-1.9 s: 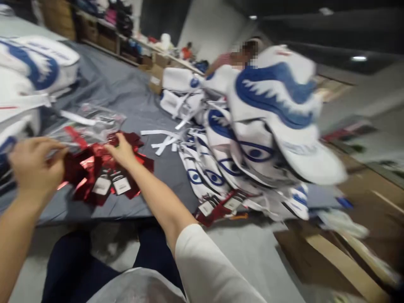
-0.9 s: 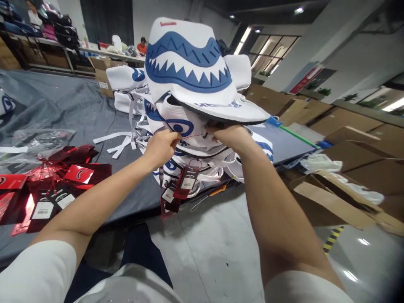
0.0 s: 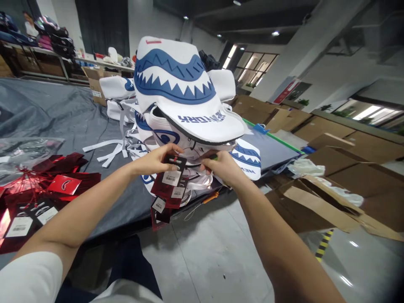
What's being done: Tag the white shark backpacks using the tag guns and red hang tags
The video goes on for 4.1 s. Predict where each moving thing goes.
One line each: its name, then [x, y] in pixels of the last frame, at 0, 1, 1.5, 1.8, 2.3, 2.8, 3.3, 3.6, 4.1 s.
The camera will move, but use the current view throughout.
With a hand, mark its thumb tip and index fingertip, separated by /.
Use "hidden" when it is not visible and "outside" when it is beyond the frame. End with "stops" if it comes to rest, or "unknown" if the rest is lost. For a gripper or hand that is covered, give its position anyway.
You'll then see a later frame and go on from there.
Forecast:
green pen-shaped tool: [212, 156] [200, 170] [200, 161] [200, 156] [199, 158] [198, 159] [192, 157] hidden hidden
red hang tag with barcode label: [173, 173] [179, 175] [180, 171] [182, 172] [183, 173] [179, 176] [175, 177] [176, 176] [178, 173]
left hand: [178, 166]/[182, 153] [190, 157]/[192, 158] [186, 155]/[189, 155] [186, 157]/[185, 158] [187, 159]/[183, 159] [183, 159]/[184, 163] [184, 157]/[181, 159] unknown
right hand: [202, 160]/[200, 161] [194, 148]/[199, 149] unknown

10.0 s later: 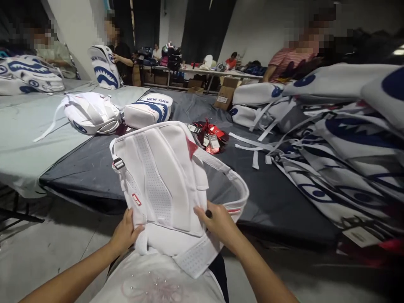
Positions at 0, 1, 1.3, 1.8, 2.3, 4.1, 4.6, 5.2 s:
white shark backpack: [167, 187] [176, 187] [169, 181] [167, 174] [165, 174] [173, 181] [191, 202] [189, 215]
green pen-shaped tool: hidden [221, 206] [218, 178] [219, 187] [222, 184] [212, 200] [211, 199] [219, 217]
left hand: [137, 229]/[133, 213] [194, 157]/[188, 154] [194, 175]/[194, 166] [198, 178]/[195, 173] [197, 177]/[193, 178] unknown

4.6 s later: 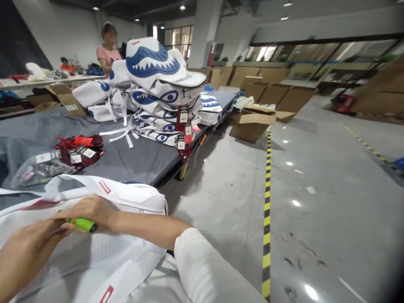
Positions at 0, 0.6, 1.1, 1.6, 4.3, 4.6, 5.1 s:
white shark backpack: [82, 240] [90, 246] [85, 233] [89, 232] [73, 230] [76, 232] [73, 234]
green pen-shaped tool: [82, 224] [102, 227] [103, 199] [88, 194] [85, 204] [86, 203] [83, 205]
right hand: [57, 225]/[51, 216] [80, 224]/[71, 224] [86, 197]/[85, 191] [90, 199]/[80, 186] [85, 205]/[82, 212] [82, 207]/[80, 212] [79, 208]/[76, 212]

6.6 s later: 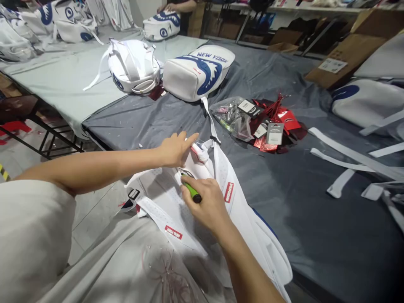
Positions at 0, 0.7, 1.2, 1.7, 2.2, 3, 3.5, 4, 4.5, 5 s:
white shark backpack: [205, 210] [210, 197] [200, 200] [199, 197] [204, 197] [204, 194] [202, 192] [203, 190] [202, 191] [192, 190]
green pen-shaped tool: [191, 189] [208, 142] [203, 135] [201, 134] [203, 134] [198, 138] [199, 136] [198, 136] [200, 136] [196, 166]
left hand: [183, 165]/[198, 133] [183, 178]/[187, 162] unknown
right hand: [183, 187]/[178, 181] [196, 161]/[201, 143] [188, 157]/[195, 136] [191, 153]/[195, 135] [183, 156]/[198, 134] [184, 161]/[194, 135] [185, 157]/[193, 135] [187, 153]/[194, 134] [190, 152]/[194, 135] [194, 168]/[188, 166]

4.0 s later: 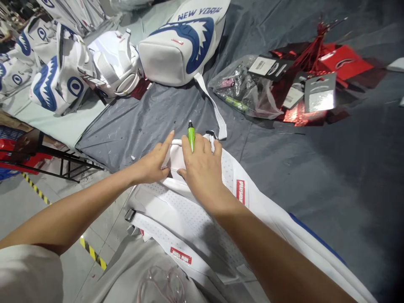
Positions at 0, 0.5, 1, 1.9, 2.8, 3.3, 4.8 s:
white shark backpack: [211, 215] [210, 217] [196, 217] [199, 215] [197, 216] [193, 212] [200, 190]
green pen-shaped tool: [191, 137] [193, 137] [194, 184] [183, 184] [180, 182] [181, 180] [233, 121]
right hand: [182, 163]/[184, 137] [186, 161]/[185, 139] [191, 188]/[185, 183] [180, 188]/[178, 181] [178, 188]/[176, 180] [184, 181]/[179, 182] [228, 125]/[224, 122]

